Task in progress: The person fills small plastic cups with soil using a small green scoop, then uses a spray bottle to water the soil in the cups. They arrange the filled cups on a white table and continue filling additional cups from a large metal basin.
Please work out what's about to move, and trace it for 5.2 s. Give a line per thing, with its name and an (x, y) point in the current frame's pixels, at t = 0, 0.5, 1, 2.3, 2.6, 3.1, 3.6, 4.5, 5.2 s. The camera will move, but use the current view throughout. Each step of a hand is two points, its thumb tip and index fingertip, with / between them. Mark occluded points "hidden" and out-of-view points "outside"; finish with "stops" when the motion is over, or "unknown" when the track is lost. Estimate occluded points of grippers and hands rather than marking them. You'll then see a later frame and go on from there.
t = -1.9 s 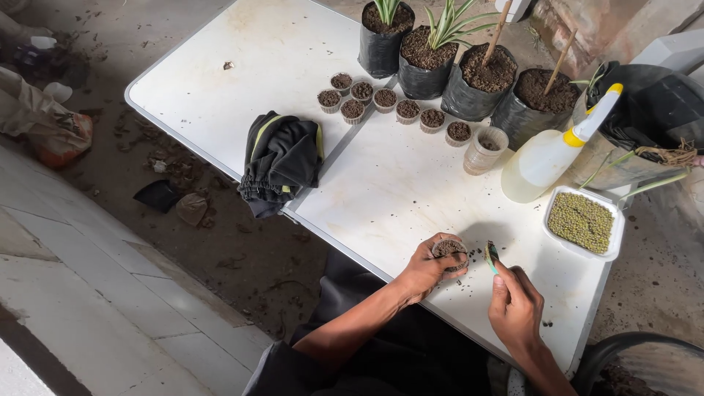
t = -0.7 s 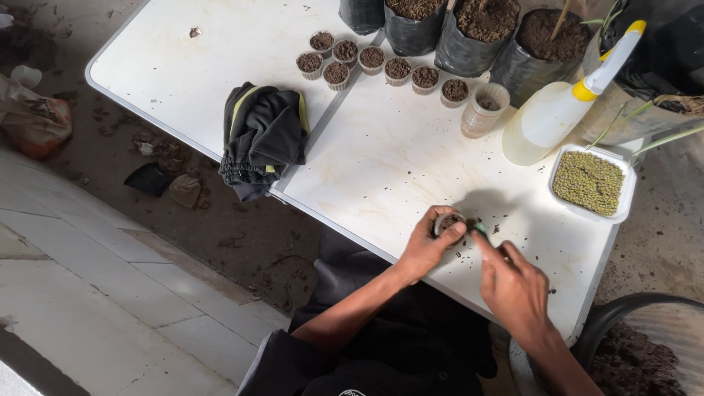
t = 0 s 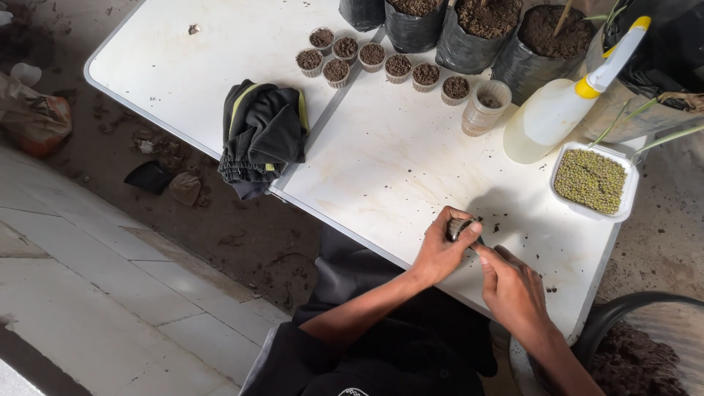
small green scoop: (473, 238) (465, 239) (477, 240) (495, 225) (487, 220) (495, 216) (520, 225) hidden hidden
small plastic cup of soil: (460, 231) (459, 236) (463, 236) (476, 218) (480, 219) (481, 219) (479, 218) (450, 205) (414, 174)
left hand: (479, 226)/(471, 224) (449, 212)/(466, 224) (455, 214)/(466, 227) (461, 193)/(479, 202) (463, 192)/(480, 205) (468, 200)/(482, 207) (455, 195)/(480, 196) (468, 236)/(451, 190) (435, 195)/(421, 154)
right hand: (487, 263)/(475, 247) (476, 270)/(460, 246) (488, 257)/(472, 240) (496, 249)/(482, 238) (490, 244)/(475, 233) (495, 242)/(482, 224) (530, 246)/(518, 232) (600, 356)/(598, 351) (568, 110)/(646, 69)

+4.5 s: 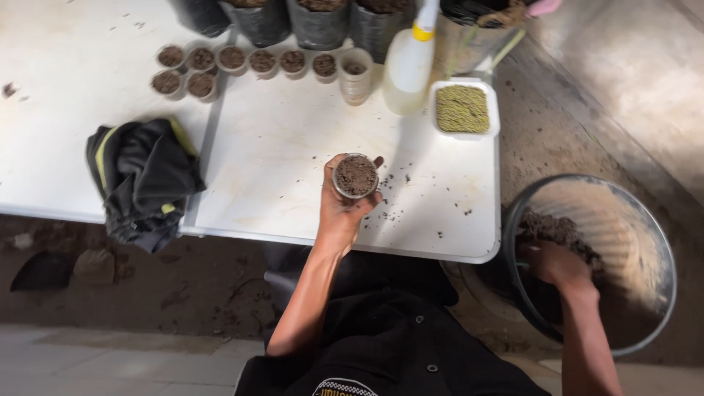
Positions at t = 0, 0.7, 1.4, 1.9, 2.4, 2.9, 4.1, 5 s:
white spray bottle with yellow nozzle: (410, 66) (410, 66) (411, 57) (376, 133) (342, 128) (329, 123) (318, 120) (322, 117)
small plastic cup of soil: (355, 176) (315, 160) (253, 96) (258, 99) stops
left hand: (382, 197)/(351, 163) (339, 172)/(312, 139) (266, 112)/(234, 79) (268, 124)/(234, 77) (273, 139)/(268, 126) (254, 128)/(246, 117) (265, 132)/(249, 117) (267, 134)/(252, 118)
right hand: (524, 249)/(522, 246) (421, 56)/(463, 3) (429, 12)/outside (362, 88)/(368, 118) (290, 88)/(304, 103) (276, 80)/(291, 95) (263, 96)/(280, 108) (266, 93)/(286, 107)

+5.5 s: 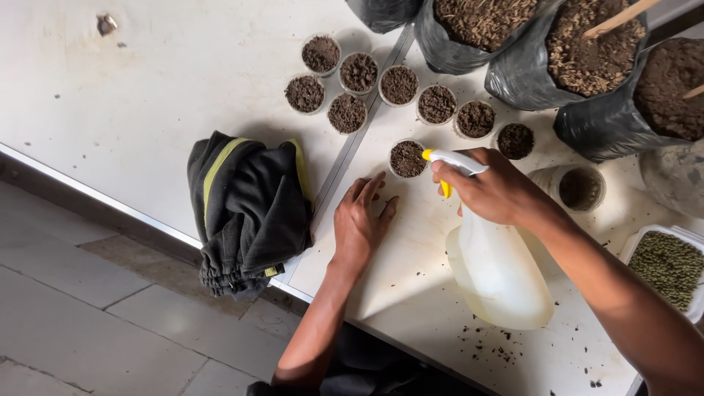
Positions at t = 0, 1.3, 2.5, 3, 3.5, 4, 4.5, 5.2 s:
white spray bottle with yellow nozzle: (497, 255) (573, 306) (641, 250) (640, 233) stops
small plastic cup of soil: (408, 158) (388, 140) (384, 128) stops
small plastic cup of soil: (437, 105) (437, 105) (437, 105) (437, 105) (430, 103) (378, 76) (358, 63) (322, 66)
left hand: (395, 203)/(383, 174) (391, 162)/(379, 116) (543, 215)/(528, 159) (328, 103)/(300, 67) (320, 102)/(287, 74) (311, 100)/(280, 75) (364, 142)/(293, 69) (356, 131)/(289, 67)
right hand: (435, 164)/(446, 194) (618, 281)/(607, 248) (607, 262)/outside (553, 268)/(597, 270) (427, 129)/(438, 62) (367, 112)/(380, 27) (348, 95)/(357, 15) (325, 102)/(309, 27)

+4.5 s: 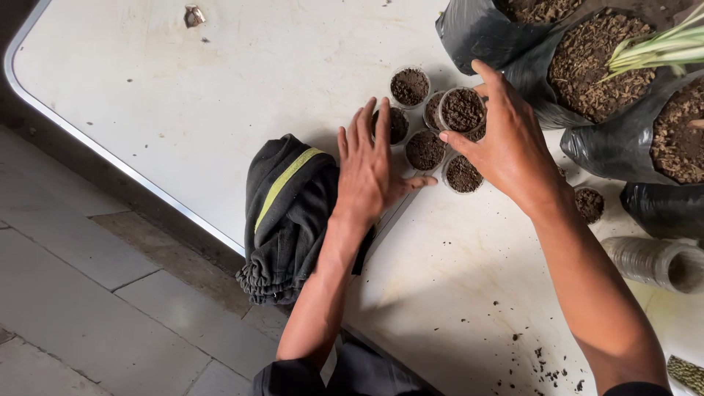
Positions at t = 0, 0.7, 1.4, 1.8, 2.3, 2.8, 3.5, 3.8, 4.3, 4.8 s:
small plastic cup of soil: (463, 174) (463, 174) (463, 174) (463, 174) (463, 174) (463, 174) (463, 174) (463, 174) (479, 181) (482, 188)
small plastic cup of soil: (462, 110) (421, 105) stops
small plastic cup of soil: (550, 181) (550, 181) (547, 181) (540, 181) (509, 163) (514, 166) (519, 166) (513, 162) stops
small plastic cup of soil: (586, 205) (586, 205) (586, 205) (586, 205) (586, 205) (586, 205) (586, 205) (586, 205) (575, 207) (552, 184)
left hand: (439, 183)/(384, 99) (429, 169)/(380, 97) (451, 178)/(402, 103) (457, 201)/(453, 127) (446, 198)/(447, 124) (456, 196)/(448, 135) (457, 205)/(450, 154) (464, 203)/(454, 155) (465, 208)/(458, 160) (468, 213)/(463, 166)
right hand: (442, 138)/(474, 64) (412, 139)/(418, 65) (529, 189)/(559, 152) (521, 195)/(552, 157) (495, 179)/(504, 139) (502, 180)/(513, 136) (508, 184)/(524, 139) (502, 182)/(517, 133) (556, 221)/(588, 177) (534, 199)/(556, 156)

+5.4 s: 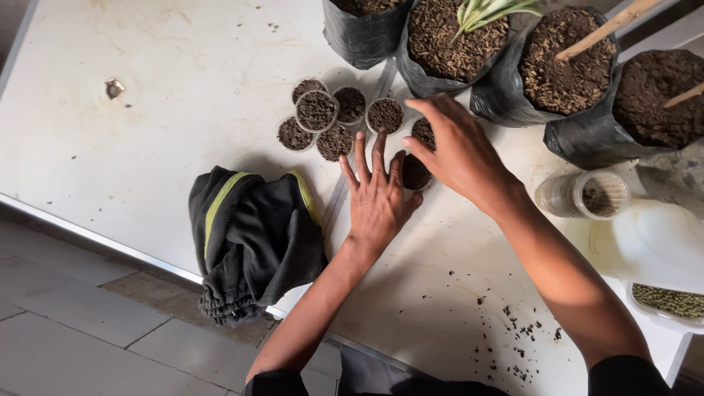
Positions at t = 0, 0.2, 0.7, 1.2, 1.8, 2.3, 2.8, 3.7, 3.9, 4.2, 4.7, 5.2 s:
small plastic cup of soil: (415, 172) (413, 172) (413, 172) (413, 169) (418, 167) (403, 162) (390, 161) stops
small plastic cup of soil: (295, 134) (295, 134) (295, 134) (295, 134) (295, 134) (295, 134) (295, 134) (295, 134) (295, 134) (295, 134) (302, 129) (339, 162)
small plastic cup of soil: (385, 116) (383, 116) (430, 133) (465, 185) (454, 181) (434, 177) stops
small plastic cup of soil: (316, 111) (316, 111) (316, 111) (316, 111) (316, 111) (316, 111) (313, 109) (506, 157) (499, 158) (484, 148) stops
small plastic cup of soil: (425, 133) (425, 133) (425, 133) (425, 133) (425, 133) (415, 126) (407, 123) stops
small plastic cup of soil: (471, 140) (472, 140) (472, 140) (472, 140) (472, 140) (454, 138) (451, 138) stops
left hand: (416, 201)/(400, 155) (410, 213)/(384, 160) (367, 177)/(344, 156) (418, 195)/(396, 153) (423, 147)/(410, 122) (402, 139)/(403, 117) (339, 125)/(294, 90) (470, 197)/(466, 112) (396, 173)/(363, 85) (342, 169)/(301, 99) (326, 164)/(296, 101) (356, 185)/(313, 105)
right hand: (407, 141)/(404, 101) (384, 141)/(374, 93) (417, 161)/(433, 92) (453, 205)/(471, 153) (467, 158)/(507, 122) (456, 147)/(470, 121) (392, 142)/(413, 94) (485, 179)/(516, 126) (481, 178)/(509, 127) (472, 170)/(492, 120) (378, 175)/(382, 127) (360, 195)/(346, 135)

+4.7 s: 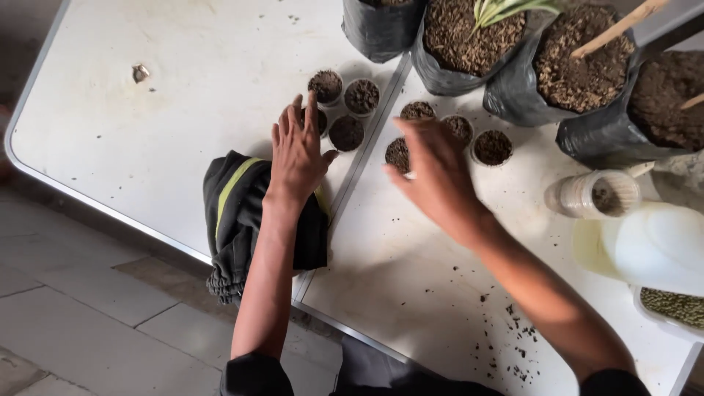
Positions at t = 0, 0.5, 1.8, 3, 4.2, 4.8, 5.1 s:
small plastic cup of soil: (315, 121) (347, 151) (481, 189) hidden (478, 185) stops
small plastic cup of soil: (361, 96) (361, 96) (361, 96) (355, 98) (533, 163) (524, 160) (526, 164)
small plastic cup of soil: (345, 133) (345, 133) (345, 133) (345, 132) (513, 212) (512, 207) (507, 204)
left hand: (336, 157)/(311, 92) (364, 175)/(327, 94) (435, 199)/(433, 125) (359, 147)/(323, 103) (507, 236)/(514, 179) (504, 228)/(508, 200) (494, 226)/(494, 196)
right hand: (386, 167)/(393, 119) (368, 184)/(356, 124) (461, 204)/(507, 156) (386, 123)/(346, 67) (538, 180)/(537, 131) (527, 174)/(527, 140) (533, 174)/(534, 146)

